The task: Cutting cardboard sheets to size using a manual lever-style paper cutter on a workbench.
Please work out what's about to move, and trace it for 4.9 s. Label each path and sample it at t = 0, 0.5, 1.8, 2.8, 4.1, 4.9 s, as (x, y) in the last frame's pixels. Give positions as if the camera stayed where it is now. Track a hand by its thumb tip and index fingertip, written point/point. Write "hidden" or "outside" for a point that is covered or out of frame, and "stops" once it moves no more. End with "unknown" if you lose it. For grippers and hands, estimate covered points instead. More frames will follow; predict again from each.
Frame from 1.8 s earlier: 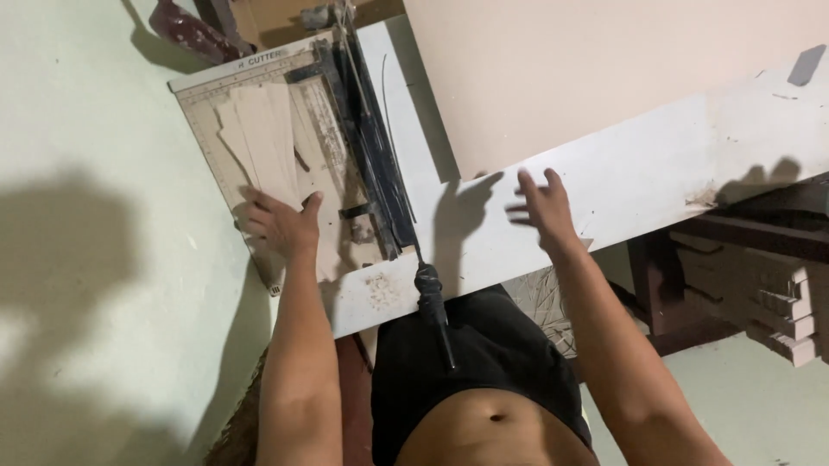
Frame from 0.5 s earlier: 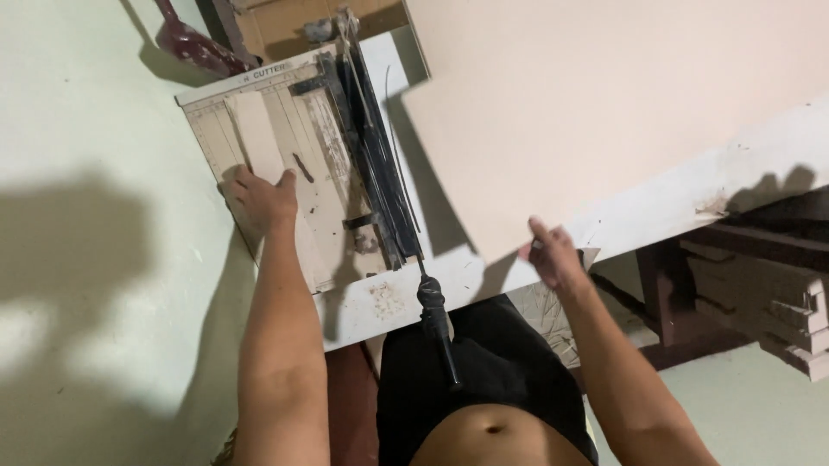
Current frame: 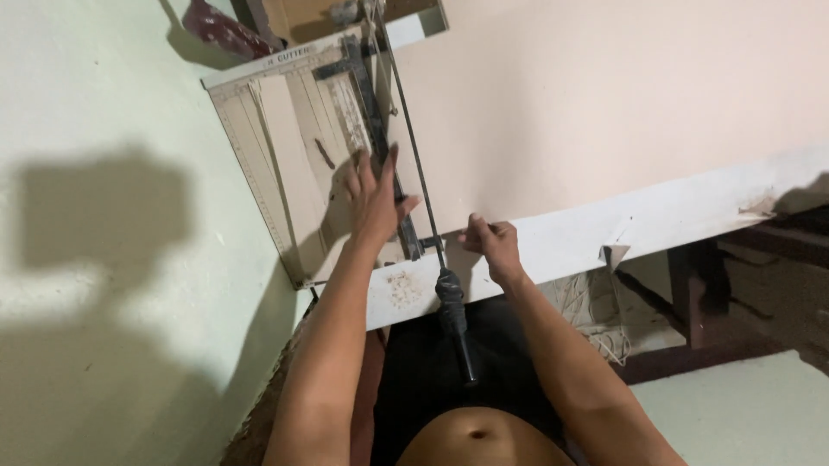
large beige cardboard sheet: (602, 110) (585, 132) (614, 113) (614, 108) (593, 102) (601, 112)
left hand: (419, 198)/(392, 144) (410, 208)/(389, 139) (371, 216)/(378, 183) (414, 213)/(410, 164) (313, 179)/(270, 176) (317, 188)/(279, 183)
right hand: (469, 214)/(464, 231) (459, 250)/(472, 247) (509, 211)/(505, 221) (436, 331)/(470, 266) (506, 206)/(500, 213) (506, 206)/(501, 220)

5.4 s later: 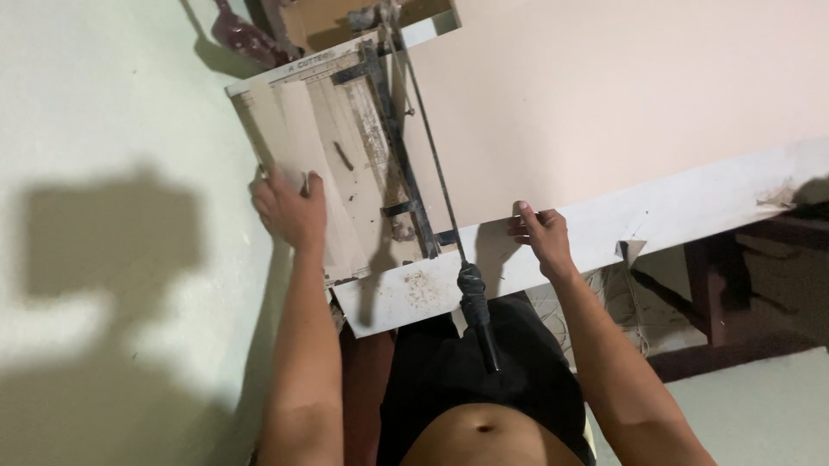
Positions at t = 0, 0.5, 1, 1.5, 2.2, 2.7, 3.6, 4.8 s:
large beige cardboard sheet: (615, 104) (633, 95) (634, 92) (615, 113) (621, 106) (626, 94) (615, 103) (621, 101)
left hand: (318, 175)/(272, 166) (308, 168)/(285, 170) (311, 170)/(303, 165) (337, 191)/(290, 164) (434, 217)/(415, 150) (438, 213)/(432, 158) (418, 204)/(409, 168) (429, 210)/(414, 145)
right hand: (521, 201)/(517, 215) (521, 200)/(518, 215) (520, 201)/(515, 213) (518, 209)/(513, 216) (466, 289)/(496, 231) (468, 317)/(491, 257) (540, 207)/(538, 212) (466, 297)/(477, 254)

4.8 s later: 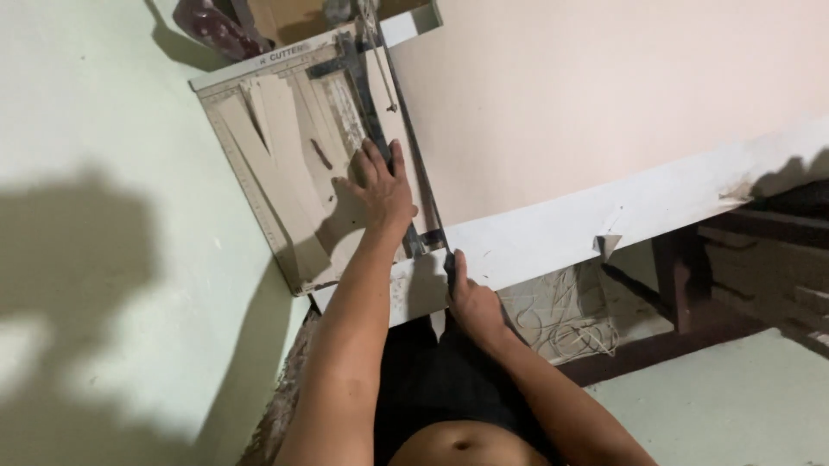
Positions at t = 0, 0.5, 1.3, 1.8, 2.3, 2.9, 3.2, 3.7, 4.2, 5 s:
large beige cardboard sheet: (609, 97) (620, 94) (590, 91) (614, 109) (604, 100) (626, 88) (626, 88) (621, 82) (630, 149) (612, 97)
stack of cardboard strips: (280, 166) (280, 166) (280, 166) (280, 166) (280, 166) (280, 166) (280, 166) (285, 156) stops
narrow cardboard strip: hidden hidden hidden hidden hidden hidden (386, 147) (313, 132) (303, 129) hidden
left hand: (413, 208)/(397, 141) (413, 207)/(395, 142) (371, 240)/(370, 247) (380, 222)/(385, 196) (416, 210)/(396, 143) (425, 206)/(415, 146) (407, 234)/(408, 235) (341, 176)/(258, 155) (332, 180)/(270, 141) (417, 210)/(397, 141)
right hand: (454, 297)/(463, 252) (451, 290)/(460, 247) (434, 215)/(425, 200) (533, 209)/(538, 216) (495, 216)/(495, 227) (456, 314)/(479, 254) (527, 199)/(543, 199) (554, 175)/(558, 187) (548, 247)/(548, 248) (503, 208)/(499, 219)

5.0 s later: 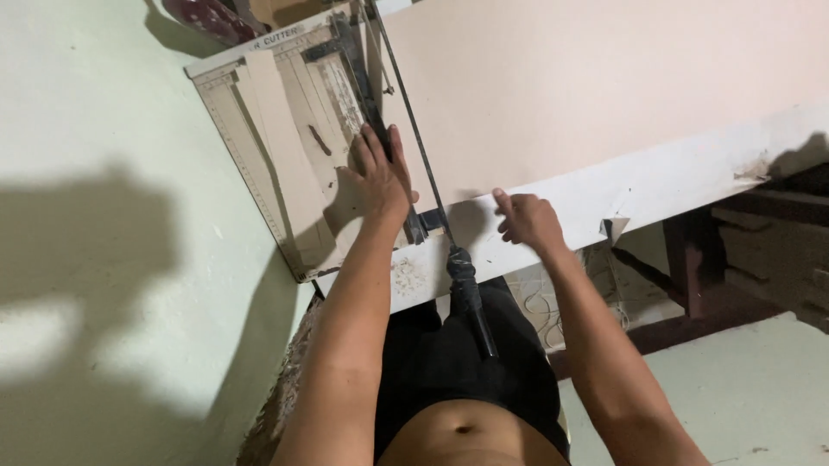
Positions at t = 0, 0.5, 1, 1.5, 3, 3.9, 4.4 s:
large beige cardboard sheet: (609, 78) (625, 66) (626, 73) (599, 80) (594, 95) (603, 79) (613, 84)
left hand: (413, 200)/(391, 131) (416, 199)/(395, 130) (379, 237)/(376, 244) (415, 198)/(393, 141) (399, 202)/(389, 149) (418, 202)/(404, 134) (401, 242)/(394, 243)
right hand: (499, 196)/(496, 208) (453, 290)/(465, 240) (528, 181)/(533, 186) (491, 185)/(486, 200) (496, 197)/(495, 203) (450, 301)/(473, 241) (537, 186)/(543, 194)

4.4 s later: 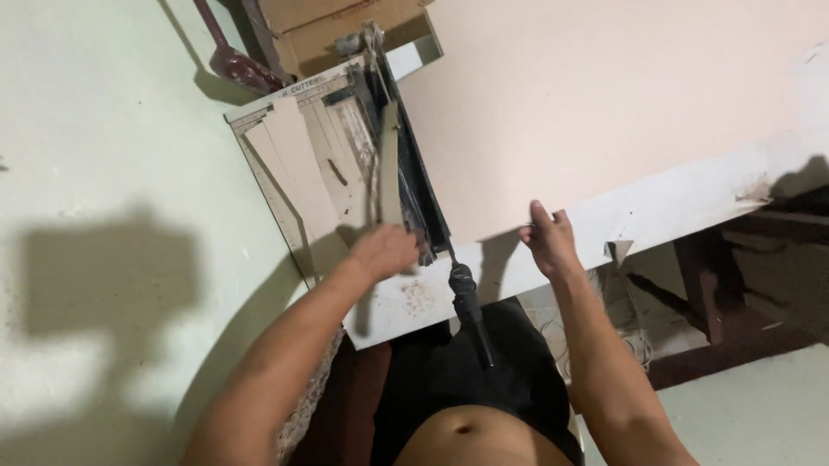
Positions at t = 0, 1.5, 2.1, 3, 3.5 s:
large beige cardboard sheet: (596, 110) (580, 108) (575, 124) (559, 110) (563, 107)
left hand: (407, 258)/(401, 259) (400, 157)/(416, 159) (379, 220)/(389, 200) (420, 216)/(398, 154) (400, 253)/(398, 257)
right hand: (534, 204)/(541, 211) (474, 298)/(490, 255) (517, 217)/(513, 226) (459, 297)/(469, 252) (583, 187)/(586, 195)

